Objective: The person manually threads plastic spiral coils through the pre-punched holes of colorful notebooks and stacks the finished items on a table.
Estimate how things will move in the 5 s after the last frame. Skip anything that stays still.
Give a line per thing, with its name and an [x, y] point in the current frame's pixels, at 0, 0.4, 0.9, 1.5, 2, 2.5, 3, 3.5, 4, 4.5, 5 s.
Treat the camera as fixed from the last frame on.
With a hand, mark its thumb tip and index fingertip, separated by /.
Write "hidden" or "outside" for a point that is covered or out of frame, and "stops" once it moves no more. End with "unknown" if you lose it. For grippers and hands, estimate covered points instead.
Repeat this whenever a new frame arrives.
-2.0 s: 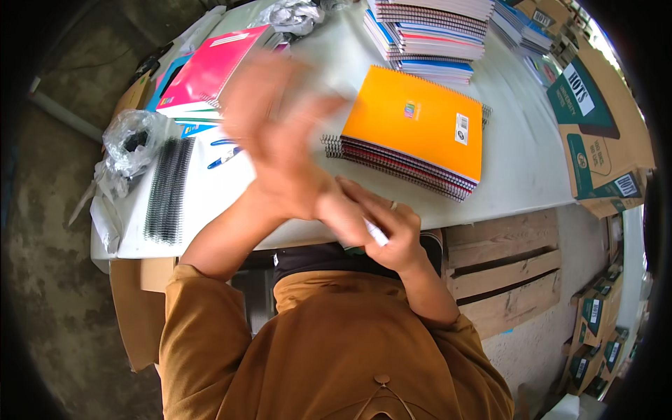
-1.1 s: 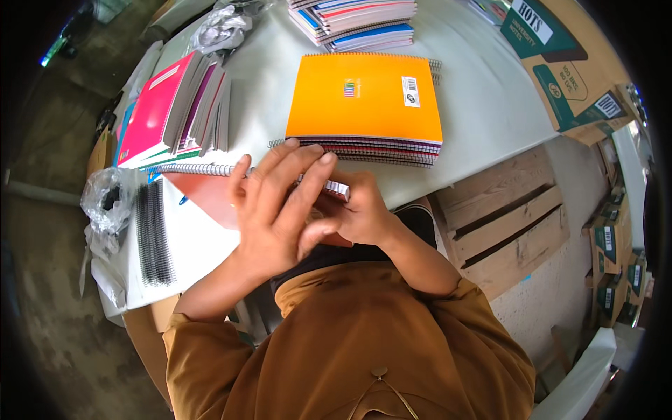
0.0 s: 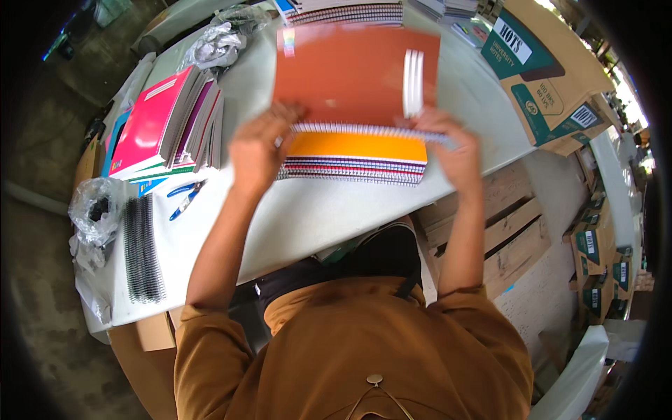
brown notebook: [355, 79] [356, 120] [349, 115] stops
pink notebook: [150, 121] [150, 121] [150, 121] [135, 116] [279, 196] [299, 174] [297, 179] [295, 182] [291, 191] [239, 226] [252, 229]
black spiral coil: [362, 130] [354, 162] [336, 162] stops
black spiral coil: hidden hidden hidden hidden hidden hidden hidden [152, 249] [161, 269] [224, 244] [221, 370]
left hand: [295, 132]/[298, 115] [285, 139]/[281, 145] [147, 159]/[148, 133] [101, 155]/[101, 147] [201, 213]/[192, 192] [249, 214]/[249, 194] [201, 216]/[194, 201] [148, 223]/[142, 228] [144, 206]/[154, 206] [239, 241]/[253, 258] [216, 352]/[207, 337]
right hand: [425, 142]/[419, 126] [433, 164]/[439, 154] [440, 161]/[445, 144] [443, 164]/[456, 147] [348, 196]/[354, 160] [351, 184]/[354, 156] [352, 173]/[349, 154] [353, 177]/[349, 155] [339, 173]/[335, 148] [277, 251]/[251, 242] [277, 227]/[284, 85]

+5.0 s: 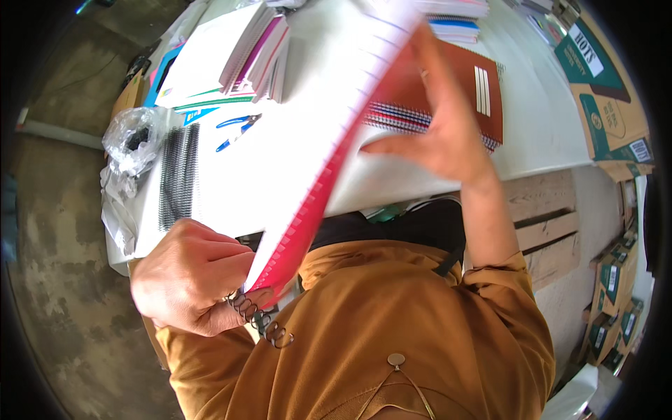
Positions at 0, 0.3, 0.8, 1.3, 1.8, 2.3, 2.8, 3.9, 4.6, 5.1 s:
pink notebook: [336, 157] [358, 146] [379, 143] [379, 143] [369, 146] [358, 150] [376, 129] [370, 148] [381, 141] [385, 128]
black spiral coil: [257, 317] [189, 165] [250, 189] [259, 187] [266, 191] [252, 205] [217, 145] [202, 164] [220, 143] [250, 113]
left hand: [255, 296]/[249, 277] [236, 173]/[216, 154] [300, 155]/[305, 146] [306, 160]/[310, 145] [302, 172]/[303, 168] [299, 174]/[298, 172] [238, 124]/[242, 132] [238, 124]/[243, 131] [251, 136]/[258, 121] [255, 127]/[261, 105]
right hand: [363, 162]/[399, 16] [431, 135]/[439, 113] [433, 162]/[441, 149] [446, 157]/[449, 133] [430, 147]/[434, 118] [417, 151]/[413, 121] [438, 131]/[436, 112] [452, 149]/[440, 134] [448, 152]/[449, 133] [455, 146]/[458, 124]

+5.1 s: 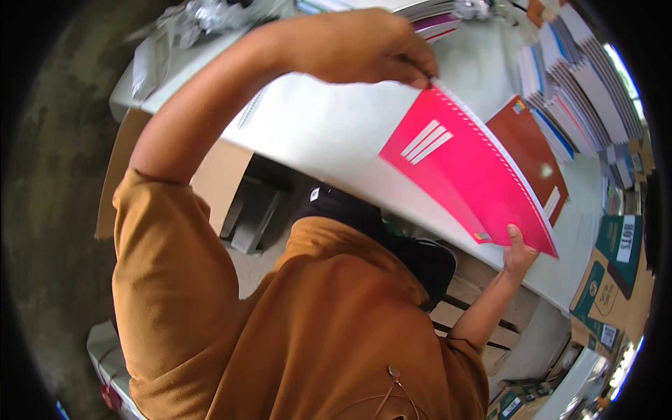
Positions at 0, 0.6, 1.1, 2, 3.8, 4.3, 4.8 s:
pink notebook: [467, 168] [461, 183] [457, 182] [458, 189] [471, 182] [474, 187] [457, 179]
black spiral coil: [415, 71] [412, 62] [426, 80] [424, 101] [426, 78] [432, 69] [422, 73]
left hand: [414, 87]/[426, 74] [414, 92]/[425, 73] [429, 91]/[438, 71] [413, 115]/[424, 93] [429, 82]/[434, 76] [435, 81]/[448, 68] [434, 95]/[442, 78]
right hand: [508, 226]/[520, 212] [507, 225]/[510, 211] [504, 229]/[509, 216] [499, 235]/[504, 217] [492, 232]/[503, 211] [499, 225]/[508, 209] [495, 230]/[501, 206]

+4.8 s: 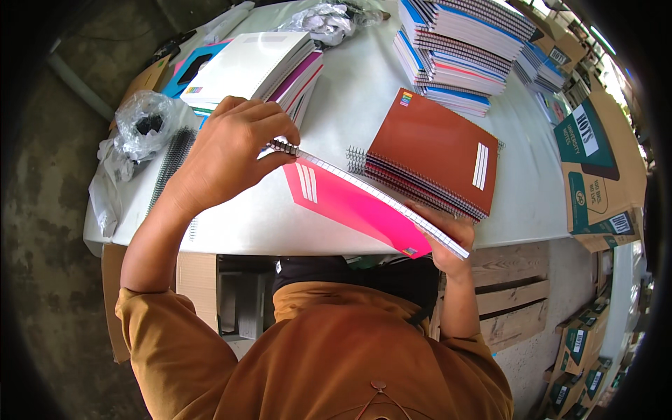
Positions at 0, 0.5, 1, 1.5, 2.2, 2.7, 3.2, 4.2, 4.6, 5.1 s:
pink notebook: [362, 205] [361, 218] [357, 218] [335, 234] [360, 224] [351, 219] [348, 218] [348, 201] [327, 184] [351, 180]
black spiral coil: [275, 146] [255, 151] [255, 151] [231, 174] [275, 162] [305, 183] [290, 174] [324, 195] [340, 169] [362, 169]
left hand: [293, 157]/[292, 140] [316, 252]/[302, 175] [313, 234]/[321, 208] [273, 212]/[212, 161] [351, 257]/[326, 173] [346, 193]/[292, 106] [355, 290]/[351, 219] [353, 286]/[361, 193] [387, 281]/[375, 194] [418, 274]/[430, 213]
right hand: [421, 226]/[415, 204] [405, 238]/[407, 214] [398, 247]/[399, 225] [380, 255]/[380, 230] [388, 243]/[394, 216] [387, 238]/[386, 213] [378, 249]/[383, 221] [373, 244]/[379, 215] [377, 236]/[387, 205] [391, 227]/[398, 202]

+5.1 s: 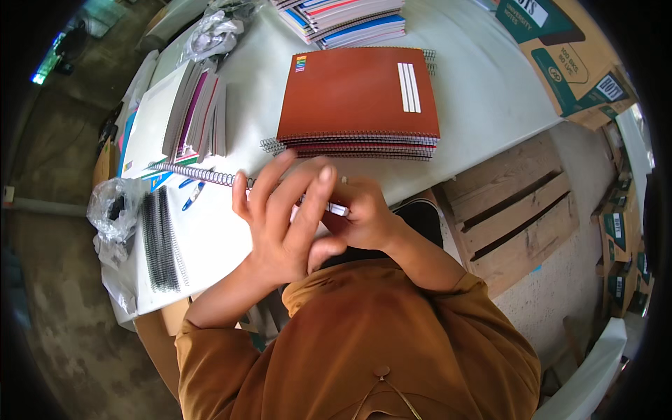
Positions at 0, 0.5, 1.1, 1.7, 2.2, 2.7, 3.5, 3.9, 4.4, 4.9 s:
pink notebook: [247, 187] [237, 201] [258, 233] outside [361, 88] [342, 89] stops
white notebook: [152, 121] [152, 121] [152, 121] [152, 121] [152, 121] [152, 121] [156, 115] [157, 112] [158, 107] [231, 199]
black spiral coil: [231, 181] [238, 175] [242, 219] [325, 87] [362, 43] [348, 46] stops
left hand: [348, 254]/[323, 184] [371, 240]/[338, 147] [299, 225]/[281, 196] [255, 76]/[256, 59] [282, 110]/[289, 121] [199, 123]/[189, 107] [163, 159]/[158, 141] [159, 157]/[159, 147] [153, 150]/[151, 149] [297, 231]/[286, 217]
right hand: [310, 210]/[295, 186] [314, 213]/[310, 190] [278, 228]/[269, 213] [469, 85]/[473, 68] [437, 120]/[442, 112] [456, 128]/[462, 114] [453, 129]/[468, 112] [452, 128]/[464, 110] [451, 127]/[463, 109] [296, 216]/[291, 181]

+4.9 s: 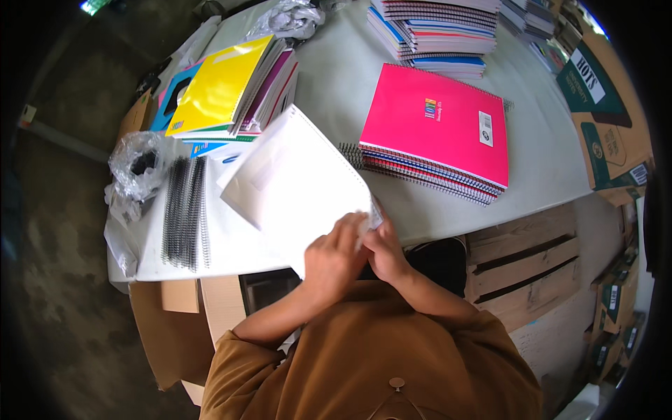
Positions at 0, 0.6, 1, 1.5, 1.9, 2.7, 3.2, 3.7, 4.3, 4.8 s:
white notebook: [299, 189] [341, 195] [342, 193] [348, 180] [351, 177] [352, 180] [350, 192] [359, 196] [352, 204] [383, 204]
black spiral coil: hidden hidden hidden hidden [198, 213] [207, 196] [204, 226] [210, 195] [223, 192] hidden
left hand: [358, 239]/[354, 223] [275, 211]/[272, 198] [290, 211]/[292, 203] [219, 188]/[218, 181] [209, 180]/[196, 187] [221, 176]/[228, 186] [222, 173]/[224, 180] [235, 187]/[231, 174] [229, 193]/[231, 175] [233, 177]/[229, 162]
right hand: [370, 226]/[361, 189] [401, 191]/[410, 170] [396, 197]/[396, 166] [409, 177]/[408, 163] [414, 171]/[414, 154] [417, 178]/[416, 157] [426, 197]/[414, 180] [427, 196]/[424, 177] [425, 212]/[411, 193] [417, 220]/[408, 197]

